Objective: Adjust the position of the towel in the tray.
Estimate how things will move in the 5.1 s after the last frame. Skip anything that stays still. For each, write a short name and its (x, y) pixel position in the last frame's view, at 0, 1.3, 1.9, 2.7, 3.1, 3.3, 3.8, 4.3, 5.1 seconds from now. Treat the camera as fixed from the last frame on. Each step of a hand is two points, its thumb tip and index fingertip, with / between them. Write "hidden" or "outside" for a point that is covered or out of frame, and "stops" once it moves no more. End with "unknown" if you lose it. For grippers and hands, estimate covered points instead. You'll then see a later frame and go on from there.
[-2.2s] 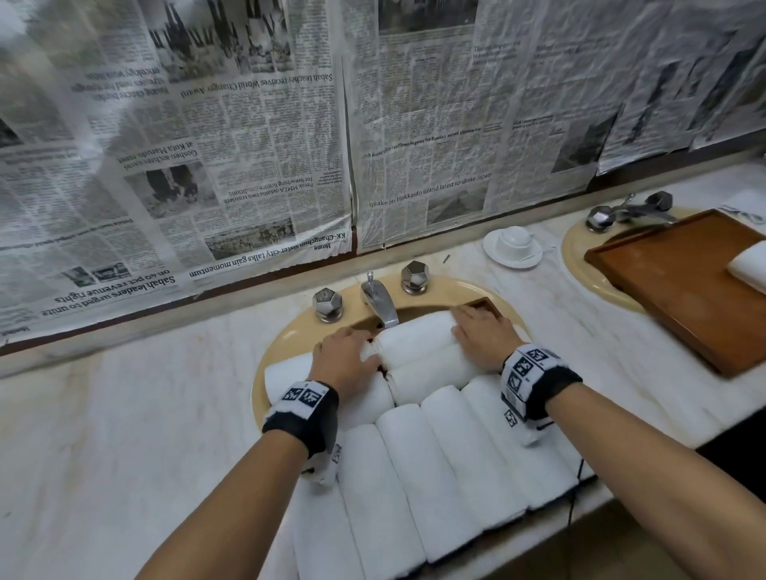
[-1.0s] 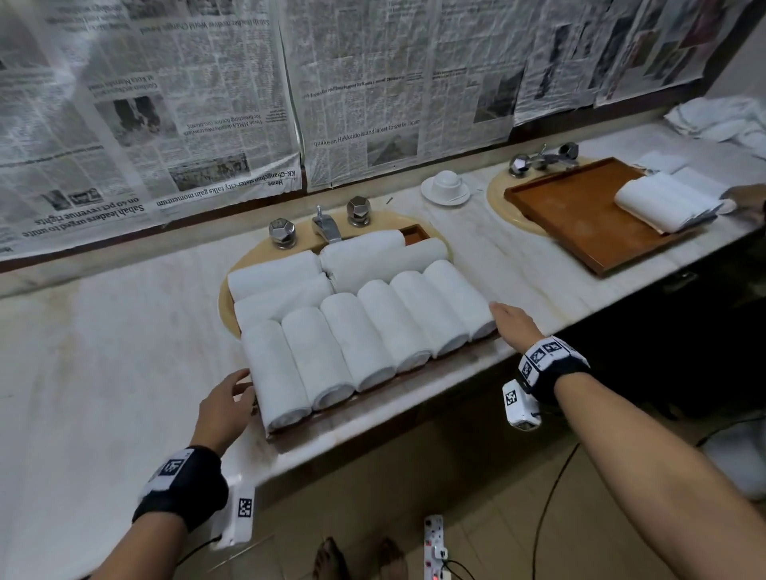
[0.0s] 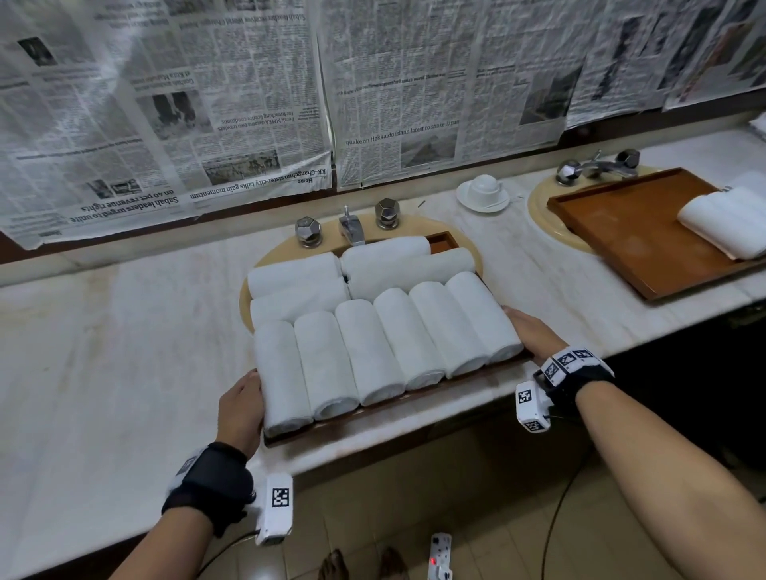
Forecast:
wooden tray of rolled white towels: (377, 329) (186, 417) (90, 405) (75, 386) (72, 384) stops
left hand: (261, 378)/(274, 377) outside outside outside outside outside (17, 427)/(1, 389) outside outside
right hand: (495, 309)/(489, 310) (304, 393)/(319, 382) (184, 383)/(214, 365) (169, 371)/(187, 375) (161, 376)/(202, 372) (102, 385)/(139, 343) (45, 415)/(91, 365) (54, 411)/(103, 365) (145, 401)/(187, 362)

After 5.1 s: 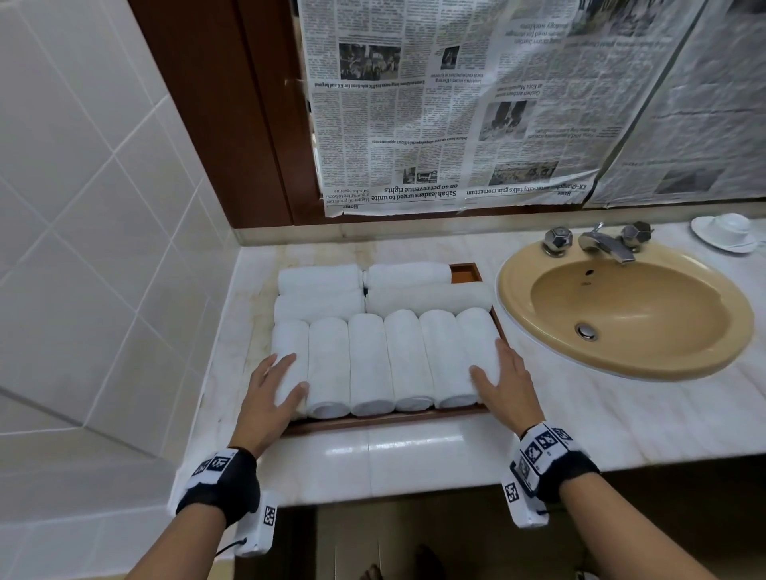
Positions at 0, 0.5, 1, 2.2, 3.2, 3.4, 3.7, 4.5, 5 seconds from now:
wooden tray of rolled white towels: (383, 338) (386, 338) (376, 335) (358, 345) (349, 347) (343, 346) (327, 343) (305, 327) (301, 318)
left hand: (305, 384)/(296, 355) (286, 377)/(273, 357) (295, 385)/(269, 370) (280, 436)/(269, 410) (315, 450)/(283, 419) (331, 450)/(296, 431) (343, 447)/(298, 434) (331, 422)/(256, 426) (328, 406)/(257, 414)
right hand: (475, 368)/(500, 341) (491, 374)/(516, 355) (474, 358)/(488, 354) (402, 426)/(423, 395) (383, 419)/(421, 380) (389, 411)/(422, 368) (391, 394)/(410, 348) (384, 435)/(391, 358) (377, 409)/(388, 343)

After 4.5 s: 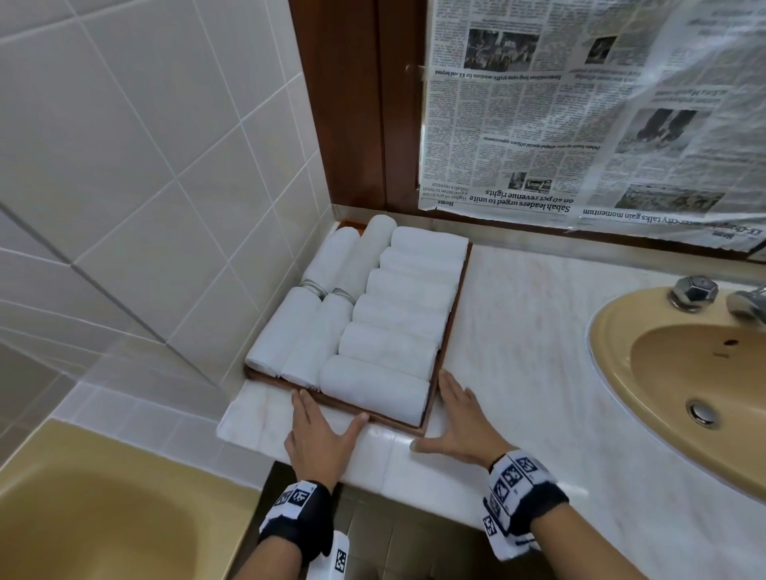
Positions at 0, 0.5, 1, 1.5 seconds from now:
left hand: (364, 411)/(299, 390) (365, 395)/(303, 379) stops
right hand: (410, 444)/(441, 369) (411, 414)/(443, 353) stops

